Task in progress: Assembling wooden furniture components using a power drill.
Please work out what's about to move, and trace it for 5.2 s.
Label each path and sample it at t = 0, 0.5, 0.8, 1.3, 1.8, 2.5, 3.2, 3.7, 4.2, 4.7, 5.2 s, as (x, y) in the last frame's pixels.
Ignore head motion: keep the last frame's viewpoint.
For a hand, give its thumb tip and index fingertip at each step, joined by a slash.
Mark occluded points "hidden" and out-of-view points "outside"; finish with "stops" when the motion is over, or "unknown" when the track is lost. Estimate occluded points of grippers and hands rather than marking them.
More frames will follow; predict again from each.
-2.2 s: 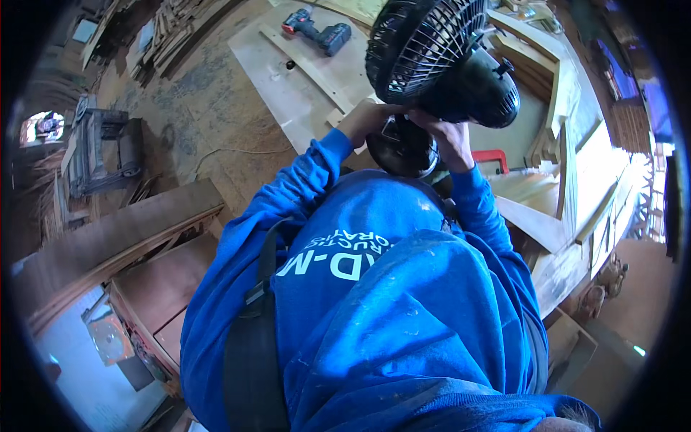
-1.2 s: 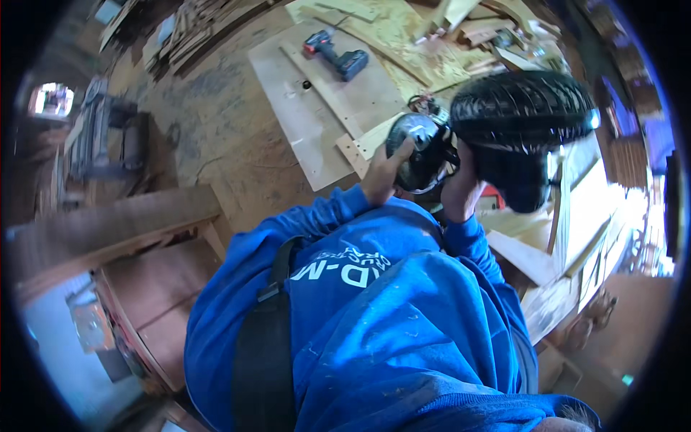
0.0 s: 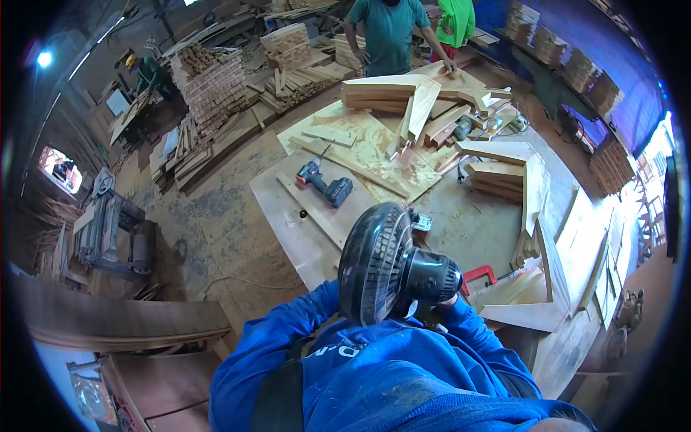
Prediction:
black electric desk fan: (394, 268) (419, 238) (399, 259) (415, 232) (407, 245) (406, 255) (407, 251) (385, 281) (348, 301) (338, 295) (339, 290)
left hand: (399, 258)/(410, 234) (390, 289)/(401, 275) (377, 282)/(382, 262) (401, 307)/(375, 270) (421, 291)/(384, 284) (396, 289)/(400, 278) (391, 289)/(395, 276) (406, 302)/(398, 294) (375, 324)/(379, 314) (361, 317)/(362, 301) (370, 310)/(368, 295)
right hand: (410, 286)/(408, 255) (409, 276)/(411, 261) (401, 299)/(397, 282) (401, 273)/(404, 265) (404, 276)/(406, 267) (406, 281)/(406, 272) (410, 281)/(408, 276) (395, 296)/(392, 280) (378, 291)/(376, 282) (372, 295)/(371, 280) (375, 294)/(373, 277)

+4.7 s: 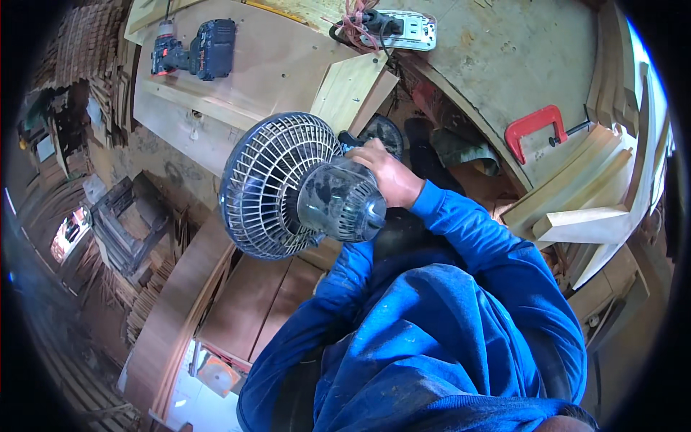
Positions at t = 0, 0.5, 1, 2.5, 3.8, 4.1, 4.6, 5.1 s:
black electric desk fan: (313, 189) (312, 181) (304, 178) (305, 167) (299, 159) (301, 157) (310, 162) (474, 66)
left hand: (364, 183)/(357, 164) (374, 169)/(363, 151) (374, 181)/(360, 164) (331, 220)/(359, 173) (317, 204)/(324, 147) (316, 203)/(332, 140) (328, 210)/(350, 163) (517, 185)/(606, 189)
right hand: (357, 193)/(347, 167) (361, 192)/(348, 163) (379, 183)/(396, 129) (369, 178)/(371, 129) (369, 164)/(371, 142) (370, 167)/(371, 138) (375, 173)/(374, 135) (512, 140)/(504, 106)

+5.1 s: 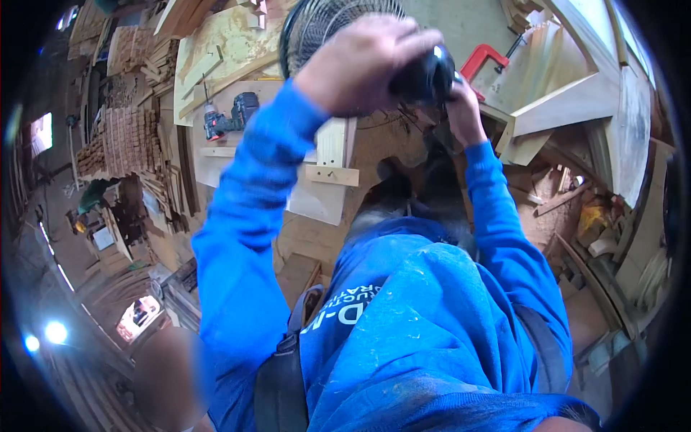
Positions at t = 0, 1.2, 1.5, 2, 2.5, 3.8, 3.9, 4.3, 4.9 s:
black electric desk fan: (378, 54) (411, 21) (405, 20) (400, 18) (389, 13) stops
cordless power drill: (229, 119) (229, 119) (229, 119) (229, 119) (229, 119) (229, 119) (229, 119) (229, 119) (238, 105)
left hand: (399, 83)/(434, 37) (396, 16)/outside (385, 19)/outside (317, 93)/(302, 85) (333, 148)/(323, 140) (331, 208)/(328, 201) (330, 208)/(327, 200) (321, 214)/(318, 206) (319, 230)/(314, 224)
right hand: (447, 84)/(436, 69) (456, 47)/(468, 48) (458, 42)/(467, 44) (460, 41)/(475, 42) (394, 110)/(395, 104) (363, 154)/(339, 151) (363, 152)/(338, 151) (364, 144)/(341, 143) (234, 124)/(231, 102)

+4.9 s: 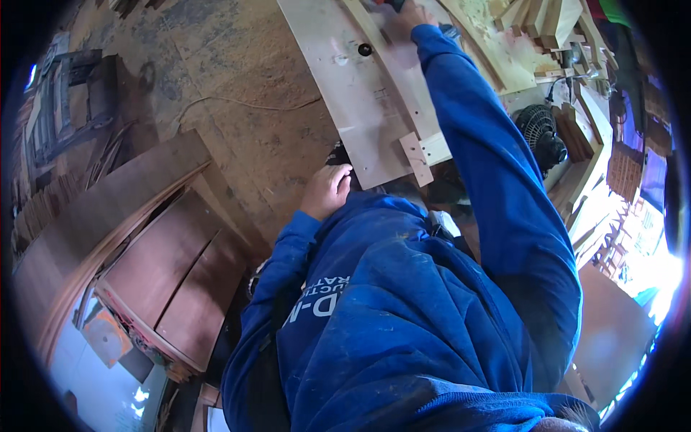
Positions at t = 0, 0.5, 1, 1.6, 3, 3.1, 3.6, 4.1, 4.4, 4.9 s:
cordless power drill: (416, 13) (485, 171) (473, 206) (470, 199) (478, 210) (474, 203) (469, 209) (466, 207) (463, 204) (462, 199)
left hand: (347, 179)/(349, 169) (389, 176)/(394, 169) (397, 169)/(403, 161) (406, 168)/(412, 157) (485, 210)/(501, 193) (461, 188)/(486, 165) (415, 148)/(425, 143) (424, 149)/(432, 156) (421, 139)/(429, 142) (407, 193)/(407, 187)
right hand: (386, 10)/outside (469, 180)/(474, 164) (462, 219)/(465, 200) (456, 214)/(464, 191) (459, 214)/(468, 196) (459, 217)/(472, 194) (457, 226)/(462, 206) (450, 224)/(460, 205) (449, 219)/(457, 202) (450, 214)/(457, 202)

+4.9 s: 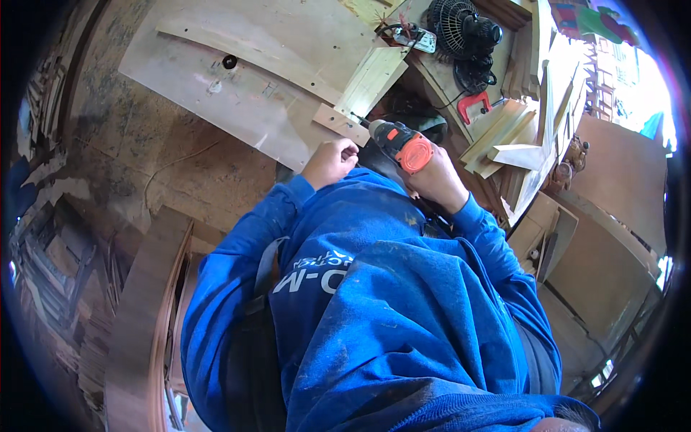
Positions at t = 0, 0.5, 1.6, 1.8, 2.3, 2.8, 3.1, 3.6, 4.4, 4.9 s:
cordless power drill: (403, 147) (398, 151) (393, 144) (394, 144) (408, 169) (435, 158) (438, 155) (403, 179) (388, 163) (388, 163)
left hand: (356, 159)/(354, 153) (367, 162)/(365, 157) (428, 166)/(431, 157) (427, 171)/(430, 161) (381, 145)/(406, 115) (350, 100)/(354, 90) (332, 81)/(342, 72) (327, 132)/(329, 106) stops
right hand: (401, 165)/(403, 148) (394, 168)/(400, 148) (406, 180)/(407, 166) (404, 181)/(410, 174) (407, 183)/(413, 153) (424, 172)/(439, 135) (427, 173)/(438, 136) (403, 198)/(413, 149) (390, 181)/(398, 133) (387, 181)/(395, 133)

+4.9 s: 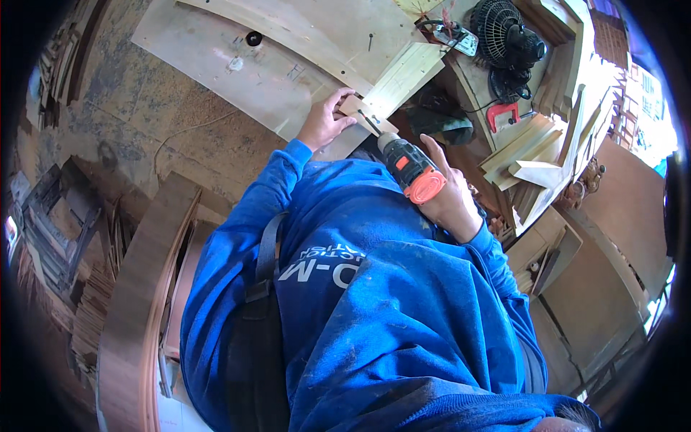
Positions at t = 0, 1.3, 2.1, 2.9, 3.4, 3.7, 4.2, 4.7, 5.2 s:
cordless power drill: (411, 168) (420, 188) (486, 179) (493, 190) (507, 179) (531, 168) (538, 86) (521, 65) (529, 86)
T-shaped wooden piece: (395, 87) (395, 85) (351, 21) outside outside stops
left hand: (354, 121)/(352, 92) (355, 117)/(349, 97) (293, 39)/(286, 29) outside (397, 23)/(378, 2) (376, 29)/(376, 7) (375, 5)/outside (495, 52)/(521, 17) (506, 54)/(529, 35)
right hand: (408, 187)/(423, 138) (410, 207)/(436, 151) (466, 191)/(488, 156) (473, 199)/(495, 170) (482, 190)/(496, 158) (498, 178)/(527, 143) (526, 97)/(538, 76) (505, 64)/(522, 59) (498, 85)/(509, 74)

